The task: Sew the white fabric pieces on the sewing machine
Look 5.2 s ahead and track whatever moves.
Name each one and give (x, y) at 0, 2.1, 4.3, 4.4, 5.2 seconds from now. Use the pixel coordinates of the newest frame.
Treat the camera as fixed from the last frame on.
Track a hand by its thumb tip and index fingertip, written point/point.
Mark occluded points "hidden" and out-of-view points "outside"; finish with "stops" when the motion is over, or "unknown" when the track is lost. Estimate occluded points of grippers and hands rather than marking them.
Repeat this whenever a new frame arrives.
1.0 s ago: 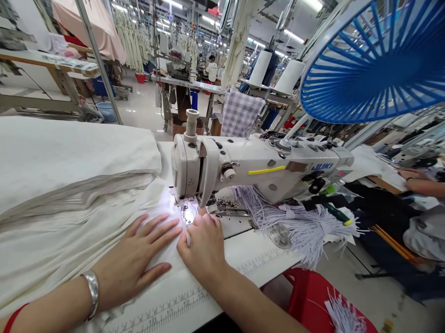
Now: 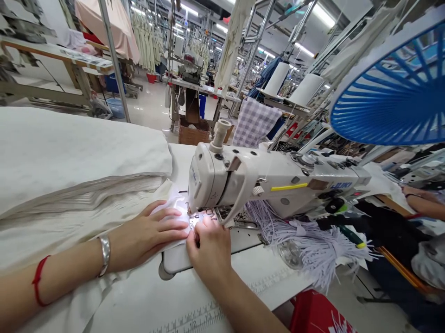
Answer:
white fabric piece: (73, 148) (73, 148) outside outside (79, 331)

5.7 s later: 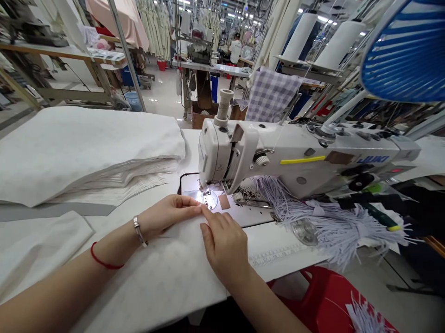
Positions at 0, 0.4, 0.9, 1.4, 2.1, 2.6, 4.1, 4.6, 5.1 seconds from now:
white fabric piece: (125, 273) (125, 276) (123, 276) (127, 273) (131, 258) (139, 241) (138, 238) (142, 241) (139, 243)
left hand: (208, 207)/(205, 214) (209, 211)/(200, 217) (207, 210)/(203, 215) (206, 211)/(203, 215) (202, 233)/(207, 218) (202, 229)/(208, 209) (199, 225)/(205, 208) (196, 226)/(206, 210) (202, 233)/(209, 212)
right hand: (207, 222)/(201, 207) (205, 213)/(204, 213) (209, 216)/(202, 210) (213, 222)/(208, 219) (210, 234)/(204, 219) (210, 234)/(206, 212) (209, 202)/(211, 207) (203, 210)/(212, 221) (208, 212)/(209, 220)

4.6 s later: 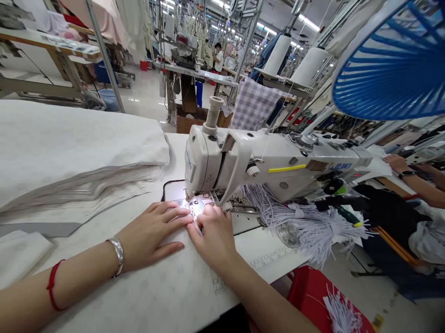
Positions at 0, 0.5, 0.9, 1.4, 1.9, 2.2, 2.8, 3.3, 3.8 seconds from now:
white fabric piece: (115, 268) (111, 272) (100, 273) (97, 267) (81, 270) (79, 267) (81, 255) (89, 249) (87, 240)
left hand: (182, 242)/(193, 223) (188, 249)/(196, 224) (189, 256)/(196, 226) (184, 256)/(195, 229) (178, 253)/(193, 231) (187, 272)/(192, 230) (176, 255)/(193, 236) (172, 235)/(191, 235) (170, 220)/(185, 221)
right hand: (190, 222)/(199, 234) (195, 225)/(196, 233) (196, 226)/(196, 233) (195, 227)/(197, 236) (194, 230)/(196, 237) (196, 230)/(196, 238) (196, 229)/(196, 236) (194, 226)/(196, 234) (195, 217)/(195, 227)

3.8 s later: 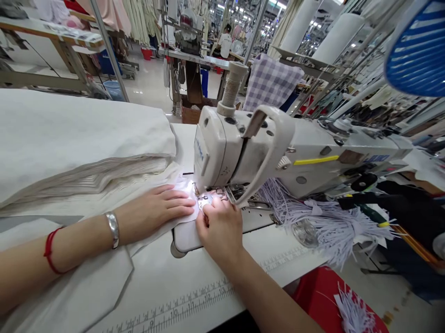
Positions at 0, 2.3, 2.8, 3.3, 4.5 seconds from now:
white fabric piece: (76, 132) (76, 132) (76, 132) (76, 132) (32, 134)

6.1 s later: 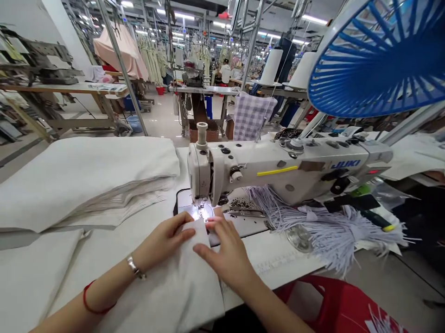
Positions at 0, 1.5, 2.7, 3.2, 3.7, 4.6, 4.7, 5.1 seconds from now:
white fabric piece: (122, 273) (112, 289) (134, 275) (133, 269) (141, 260) (136, 262) (136, 260) (134, 255)
left hand: (196, 229)/(193, 234) (196, 225)/(194, 230) (197, 222)/(197, 225) (199, 250)/(202, 229) (199, 240)/(203, 221) (197, 246)/(200, 223) (196, 245)/(201, 222) (195, 242)/(202, 225)
right hand: (198, 245)/(204, 235) (197, 231)/(191, 228) (208, 237)/(201, 233) (204, 258)/(199, 234) (206, 244)/(202, 225) (207, 218)/(205, 219) (207, 218)/(203, 218) (192, 229)/(206, 226)

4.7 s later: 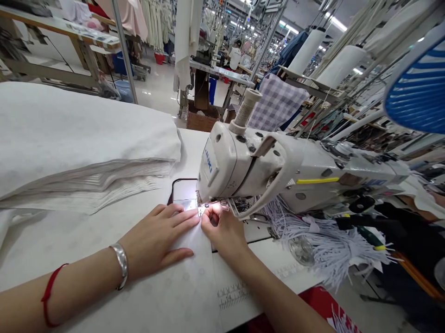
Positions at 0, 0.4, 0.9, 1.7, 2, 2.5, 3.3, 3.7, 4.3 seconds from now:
white fabric piece: (111, 264) (109, 257) (109, 261) (101, 267) (86, 272) (80, 267) (91, 241) (100, 231) (94, 232)
left hand: (194, 251)/(201, 221) (193, 247)/(202, 225) (194, 247)/(204, 226) (199, 263)/(205, 228) (195, 261)/(201, 232) (189, 264)/(201, 236) (183, 270)/(201, 235) (182, 254)/(202, 237) (181, 231)/(199, 230)
right hand: (206, 216)/(201, 215) (189, 229)/(206, 226) (203, 227)/(205, 237) (204, 231)/(204, 240) (203, 233)/(205, 242) (203, 233)/(204, 242) (204, 232)/(204, 241) (205, 230)/(204, 240) (204, 223)/(203, 229)

